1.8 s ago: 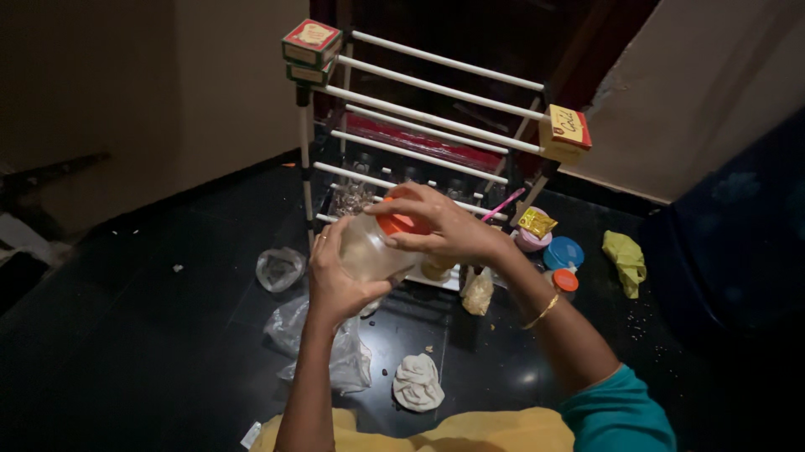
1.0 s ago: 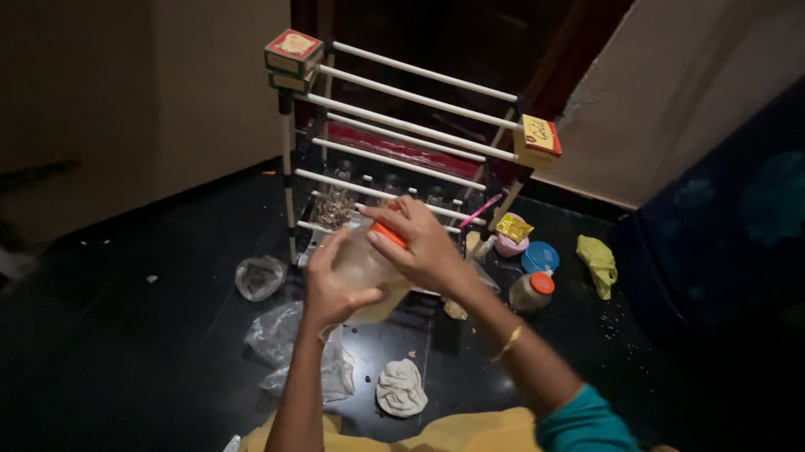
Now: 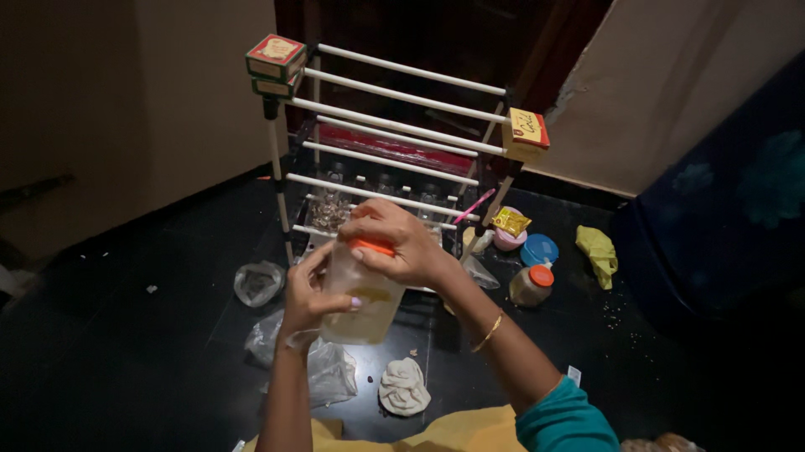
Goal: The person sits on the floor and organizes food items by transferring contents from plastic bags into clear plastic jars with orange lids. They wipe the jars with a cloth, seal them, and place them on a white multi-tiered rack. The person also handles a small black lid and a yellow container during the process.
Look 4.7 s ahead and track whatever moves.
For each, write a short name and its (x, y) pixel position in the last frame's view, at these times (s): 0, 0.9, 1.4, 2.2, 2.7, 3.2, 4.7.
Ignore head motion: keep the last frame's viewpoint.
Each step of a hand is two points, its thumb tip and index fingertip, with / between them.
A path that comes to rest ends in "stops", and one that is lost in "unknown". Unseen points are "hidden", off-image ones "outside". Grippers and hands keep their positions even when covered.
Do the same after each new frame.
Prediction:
orange-lidded jar with pale contents: (364, 289) (372, 283) (372, 281) (415, 287) (411, 311) (390, 268) (385, 269)
left hand: (355, 303)/(348, 240) (379, 298)/(346, 240) (389, 297)/(345, 246) (418, 317)/(395, 261) (417, 328)/(397, 265) (392, 300)/(362, 245) (385, 302)/(365, 236)
right hand: (358, 255)/(344, 234) (367, 252)/(357, 232) (371, 244)/(367, 235) (420, 264)/(420, 253) (429, 290)/(419, 266) (389, 232)/(394, 235) (405, 314)/(399, 246)

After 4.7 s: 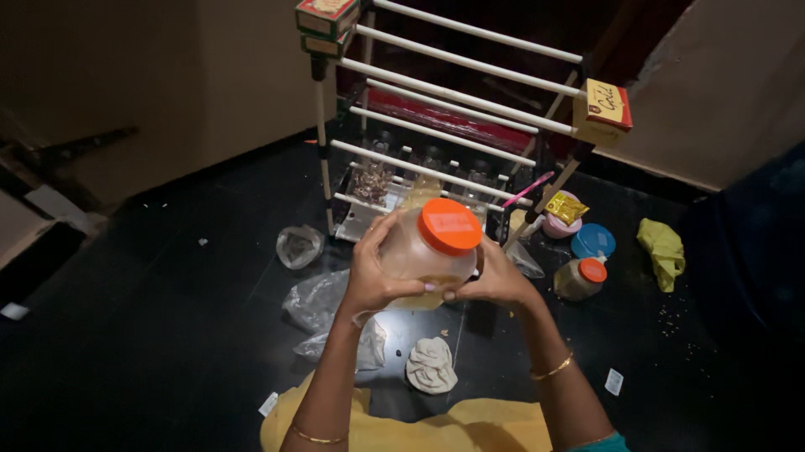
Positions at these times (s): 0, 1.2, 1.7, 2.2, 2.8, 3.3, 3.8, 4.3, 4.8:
orange-lidded jar with pale contents: (430, 251) (446, 246) (453, 240) (441, 278) (454, 285) (433, 273) (489, 185) (482, 155) (478, 154)
left hand: (428, 287)/(412, 213) (386, 228)/(427, 227) (425, 267)/(403, 225) (422, 334)/(421, 245) (388, 243)/(377, 232) (364, 241)/(357, 237) (371, 241)/(366, 238) (375, 240)/(370, 238) (381, 242)/(375, 240)
right hand: (447, 300)/(446, 225) (476, 262)/(457, 221) (459, 272)/(477, 214) (455, 323)/(465, 235) (459, 309)/(477, 258) (441, 292)/(461, 243) (506, 171)/(511, 150) (501, 135)/(505, 131) (498, 140)/(498, 138)

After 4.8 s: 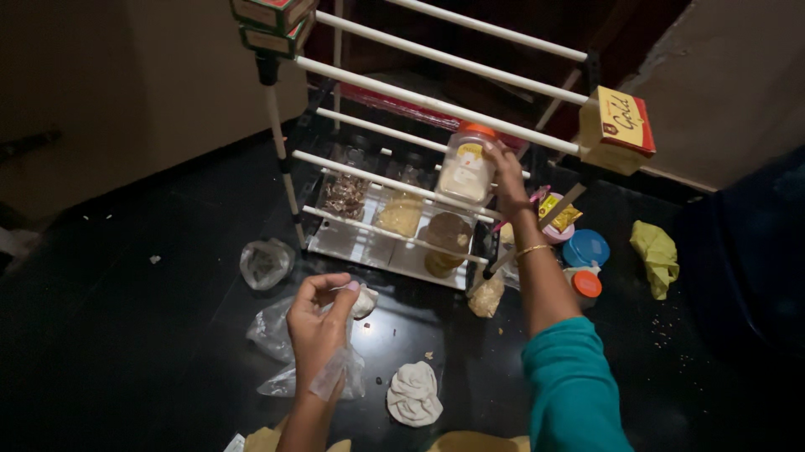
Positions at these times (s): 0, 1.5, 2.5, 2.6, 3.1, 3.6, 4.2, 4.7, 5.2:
orange-lidded jar with pale contents: (468, 164) (403, 231) (342, 126) stops
orange-lidded jar with brown contents: (582, 288) (582, 288) (582, 288) (582, 288) (582, 288) (582, 288) (582, 288) (574, 290) (559, 295)
left hand: (353, 285)/(346, 280) (340, 283)/(346, 285) (358, 299)/(347, 293) (358, 298)/(349, 293) (351, 297)/(346, 295) (356, 296)/(346, 289) (388, 297)/(387, 286) (286, 327)/(287, 318) (327, 323)/(331, 318)
right hand: (490, 149)/(490, 144) (423, 242)/(420, 228) (355, 132)/(357, 136) (354, 130)/(357, 138) (375, 133)/(392, 133) (449, 331)/(455, 312) (550, 320)/(570, 311) (554, 307)/(580, 279) (554, 289)/(573, 281)

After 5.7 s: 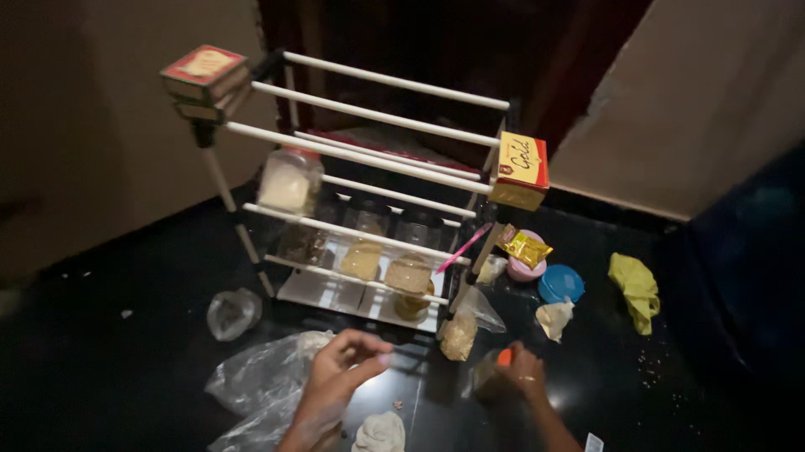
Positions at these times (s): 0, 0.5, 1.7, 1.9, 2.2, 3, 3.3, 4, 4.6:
orange-lidded jar with brown contents: (496, 374) (425, 389) (326, 353) (338, 335) (312, 354) (318, 330) (323, 340) (359, 330) (326, 349)
white wiping cloth: (380, 433) (380, 433) (380, 433) (380, 433) (380, 433) (423, 326) (383, 305) (417, 278) (389, 316)
left hand: (385, 362)/(379, 346) (426, 423)/(391, 328) (365, 373)/(315, 295) (366, 368)/(307, 301) (335, 360)/(290, 297) (338, 327)/(284, 287) (348, 342)/(300, 293) (342, 318)/(310, 278) (345, 371)/(309, 275)
right hand: (497, 360)/(510, 340) (432, 367)/(447, 325) (331, 373)/(331, 308) (413, 369)/(360, 344) (383, 403)/(401, 385) (452, 357)/(446, 316) (382, 329)/(389, 293) (419, 296)/(420, 273) (405, 309)/(410, 274)

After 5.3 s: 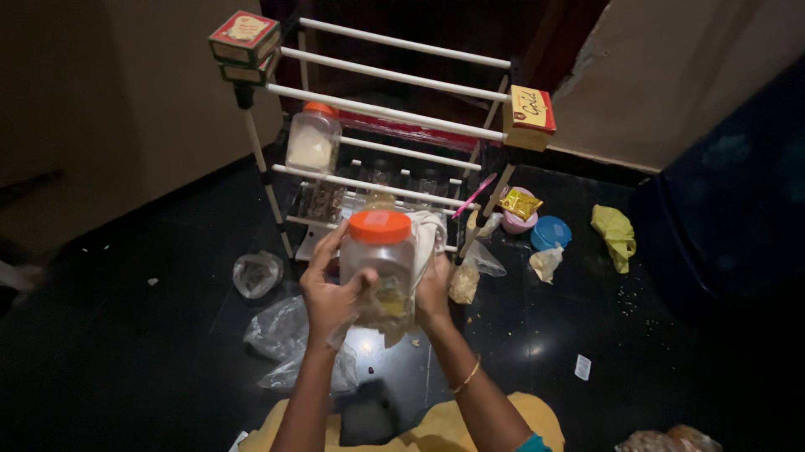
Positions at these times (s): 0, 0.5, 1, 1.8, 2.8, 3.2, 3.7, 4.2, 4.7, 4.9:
orange-lidded jar with brown contents: (379, 270) (362, 258) (371, 259) (280, 243) (332, 261) (352, 264) (359, 231) (326, 220) (360, 256) (378, 259)
white wiping cloth: (426, 244) (413, 236) (427, 243) (392, 267) (397, 272) (396, 252) (411, 233) (383, 313) (352, 229) (389, 228)
left hand: (382, 270)/(343, 217) (393, 277)/(331, 219) (374, 278)/(337, 214) (316, 246)/(227, 229) (311, 265)/(300, 213) (319, 272)/(328, 210) (384, 263)/(308, 209) (364, 251)/(275, 219) (385, 283)/(332, 221) (376, 286)/(345, 228)
right hand: (426, 243)/(410, 235) (418, 219)/(402, 235) (428, 239)/(398, 227) (406, 262)/(399, 248) (397, 248)/(382, 260) (399, 288)/(370, 239) (411, 243)/(404, 231) (393, 271)/(373, 268) (361, 252)/(354, 207) (386, 220)/(373, 198)

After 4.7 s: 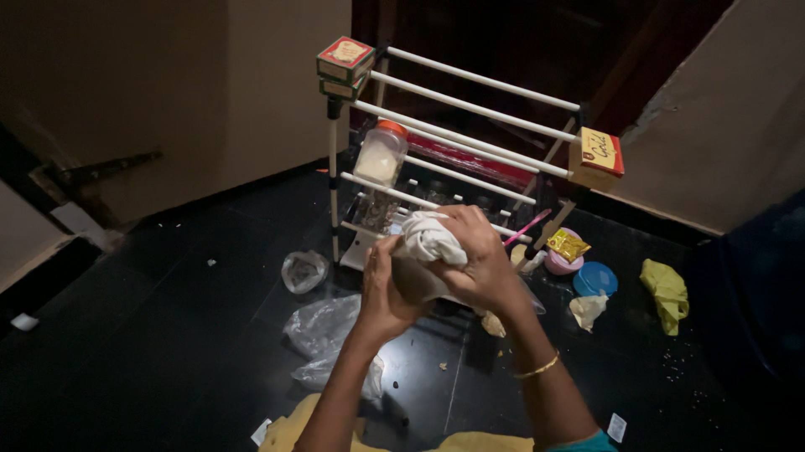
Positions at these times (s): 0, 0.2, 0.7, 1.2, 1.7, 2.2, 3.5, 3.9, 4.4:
orange-lidded jar with brown contents: (419, 270) (436, 274) (444, 269) (437, 261) (425, 239) (479, 203) (421, 166) stops
white wiping cloth: (431, 239) (462, 243) (472, 217) (404, 223) (379, 219) (363, 249) (338, 238) (339, 238) (362, 251)
left hand: (437, 299)/(401, 233) (428, 300)/(411, 241) (448, 309)/(416, 235) (441, 292)/(401, 235) (391, 255)/(385, 222) (332, 249)/(343, 229) (327, 246)/(330, 228) (328, 245)/(330, 226) (365, 257)/(352, 240)
right hand: (426, 264)/(425, 224) (450, 240)/(440, 219) (464, 238)/(462, 218) (454, 235)/(445, 220) (428, 279)/(459, 232) (487, 220)/(480, 214) (433, 174)/(430, 181) (444, 171)/(455, 170) (453, 313)/(467, 306)

